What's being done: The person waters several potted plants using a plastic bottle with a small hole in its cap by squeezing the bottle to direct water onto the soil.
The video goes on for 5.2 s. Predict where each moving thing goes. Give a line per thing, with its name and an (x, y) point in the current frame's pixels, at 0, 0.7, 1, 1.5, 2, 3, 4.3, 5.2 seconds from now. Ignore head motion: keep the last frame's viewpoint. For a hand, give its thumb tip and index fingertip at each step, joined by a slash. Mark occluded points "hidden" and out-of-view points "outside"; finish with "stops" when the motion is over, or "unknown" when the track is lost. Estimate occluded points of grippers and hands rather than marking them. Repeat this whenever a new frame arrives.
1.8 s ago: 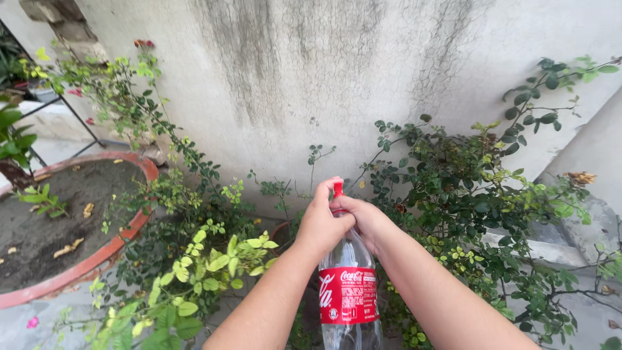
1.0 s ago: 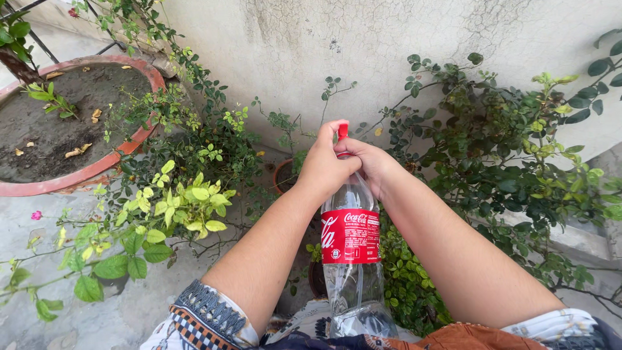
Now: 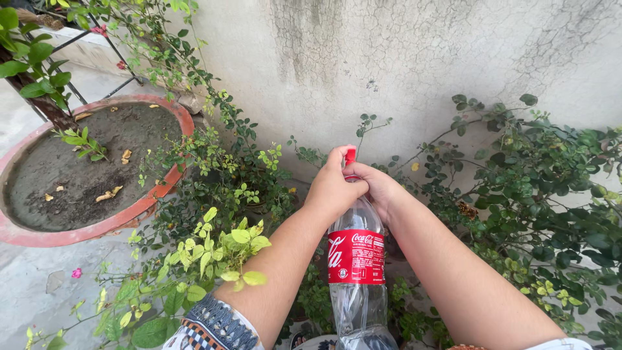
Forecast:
clear Coca-Cola bottle with red spray nozzle: (357, 249) (363, 239) (365, 239) (367, 240) (374, 245) (427, 277) (472, 298) outside
left hand: (364, 185)/(347, 147) (372, 179)/(358, 141) (375, 178)/(360, 142) (379, 179)/(364, 143) (388, 186)/(375, 148) (450, 213)/(437, 170) (504, 233)/(489, 186) (505, 311)/(495, 252)
right hand: (345, 169)/(339, 174) (354, 163)/(348, 168) (357, 163)/(351, 169) (361, 164)/(355, 169) (370, 168)/(363, 173) (427, 191)/(418, 196) (469, 206)/(457, 211) (459, 273)/(458, 280)

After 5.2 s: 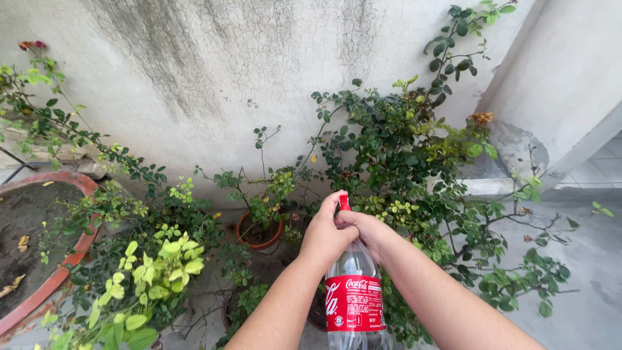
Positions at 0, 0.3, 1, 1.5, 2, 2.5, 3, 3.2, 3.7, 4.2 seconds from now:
clear Coca-Cola bottle with red spray nozzle: (353, 293) (360, 319) (402, 298) (441, 309) (435, 307) (435, 334) outside outside outside outside
left hand: (356, 232)/(343, 193) (361, 255)/(347, 213) (401, 233)/(386, 194) (436, 244)/(415, 206) (428, 246)/(407, 213) (430, 267)/(410, 230) (439, 294)/(420, 251) (450, 302)/(427, 254) (408, 324)/(381, 275) (394, 343)/(367, 289)
right hand: (338, 222)/(339, 227) (344, 243)/(341, 247) (377, 221)/(375, 227) (405, 231)/(405, 237) (400, 235)/(397, 242) (403, 254)/(400, 262) (410, 272)/(405, 280) (414, 275)/(410, 283) (376, 298)/(370, 306) (362, 314)/(362, 320)

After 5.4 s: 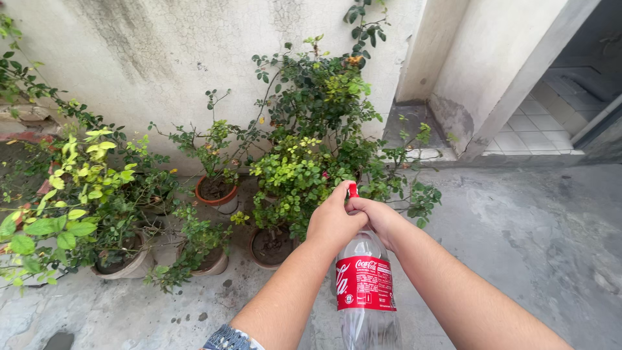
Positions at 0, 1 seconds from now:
clear Coca-Cola bottle with red spray nozzle: (364, 274) (452, 291)
left hand: (362, 219)/(348, 182) (451, 231)/(432, 196)
right hand: (348, 206)/(344, 213) (424, 220)/(418, 227)

